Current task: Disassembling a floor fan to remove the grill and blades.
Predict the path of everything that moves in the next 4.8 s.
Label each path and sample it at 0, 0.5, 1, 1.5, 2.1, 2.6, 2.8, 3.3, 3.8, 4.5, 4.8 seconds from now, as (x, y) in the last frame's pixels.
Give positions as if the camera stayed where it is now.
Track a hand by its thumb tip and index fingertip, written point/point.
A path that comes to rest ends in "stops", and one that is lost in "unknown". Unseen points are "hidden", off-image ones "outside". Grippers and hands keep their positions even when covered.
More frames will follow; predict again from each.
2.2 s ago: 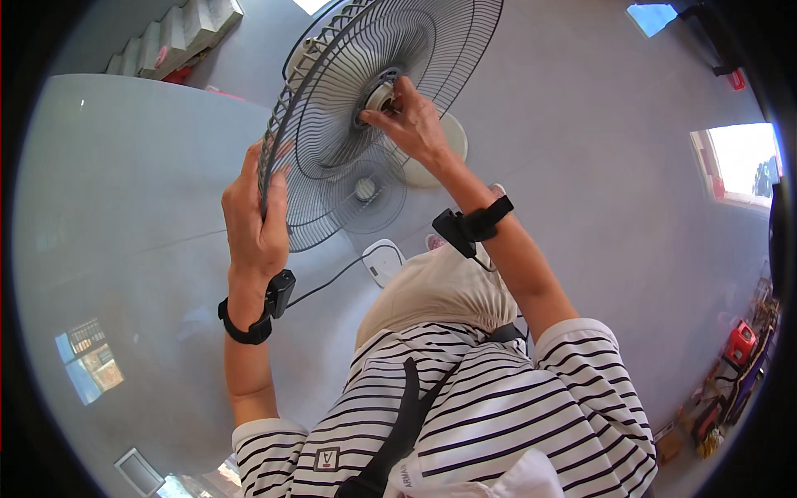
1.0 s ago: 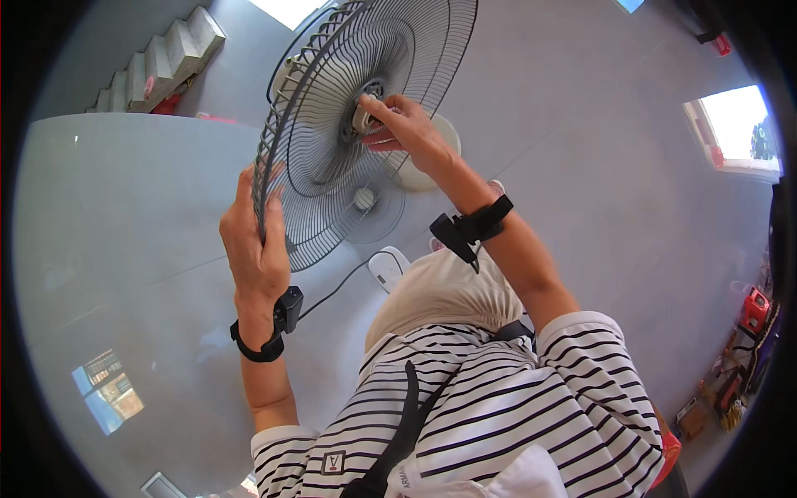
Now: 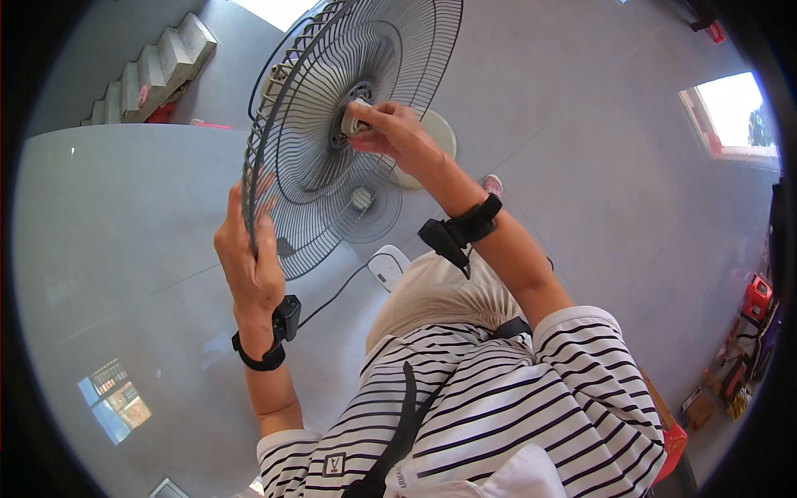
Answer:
left hand: (259, 219)/(257, 179) (259, 219)/(257, 177) (261, 216)/(257, 173) (262, 213)/(258, 173) (266, 212)/(260, 170) (268, 214)/(262, 171) (270, 213)/(263, 167) (272, 217)/(261, 167) (269, 219)/(258, 168) (265, 221)/(251, 161) (267, 220)/(257, 167)
right hand: (353, 106)/(367, 119) (350, 116)/(367, 114) (359, 136)/(374, 108) (359, 134)/(360, 107) (346, 119)/(371, 110) (346, 117)/(370, 107) (351, 125)/(366, 98) (359, 108)/(374, 114) (360, 136)/(360, 112) (355, 130)/(371, 96) (356, 127)/(370, 104)

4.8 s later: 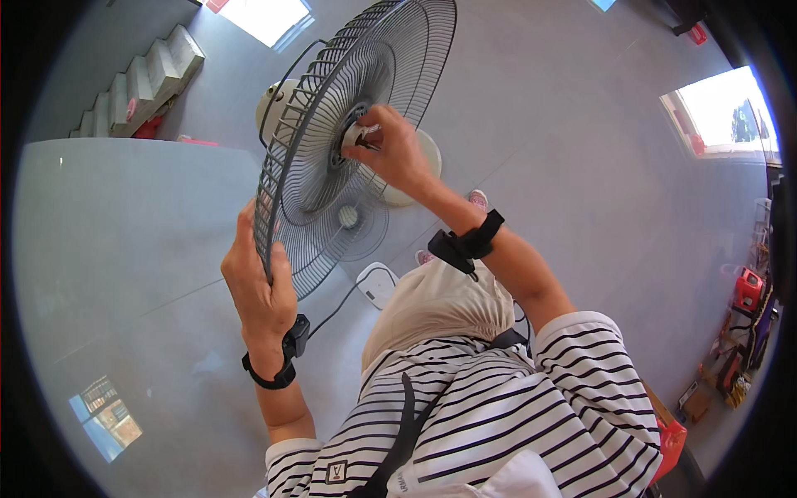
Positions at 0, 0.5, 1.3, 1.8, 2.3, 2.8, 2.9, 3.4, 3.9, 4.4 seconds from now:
right hand: (351, 149)/(365, 127) (350, 138)/(360, 133) (350, 166)/(367, 138) (356, 161)/(360, 134) (353, 162)/(354, 134) (349, 157)/(356, 133) (344, 166)/(355, 138) (353, 166)/(354, 137) (350, 164)/(355, 138) (354, 151)/(348, 135)

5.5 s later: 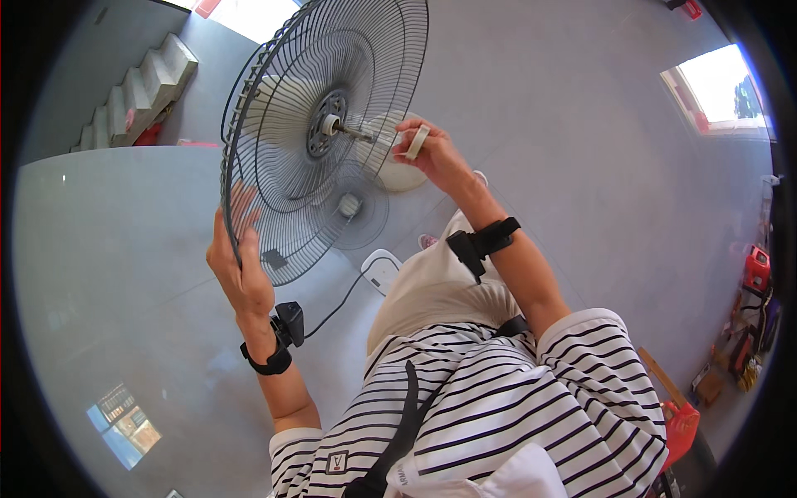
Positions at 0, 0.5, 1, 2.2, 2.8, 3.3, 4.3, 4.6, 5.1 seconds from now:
rear wire fan grill: (326, 124) (383, 149) (440, 212) (530, 295) (480, 265) (477, 258) (481, 252) stops
white plastic locking nut: (417, 142) (468, 93) (505, 145) (626, 207) (623, 217) (622, 217) (599, 203) (560, 180) (485, 188)
left hand: (247, 235)/(243, 193) (300, 271)/(286, 237) (415, 288)/(399, 263) (531, 325)/(516, 325) (495, 292)/(491, 296) (493, 284)/(496, 279) (536, 290)/(535, 286) (606, 271)/(596, 275) (610, 260)/(602, 270)
right hand: (408, 141)/(397, 131) (458, 78)/(452, 73) (507, 139)/(492, 145) (624, 204)/(614, 205) (622, 214)/(613, 215) (624, 212)/(615, 212) (598, 199)/(592, 198) (558, 179)/(553, 177) (575, 185)/(572, 182)

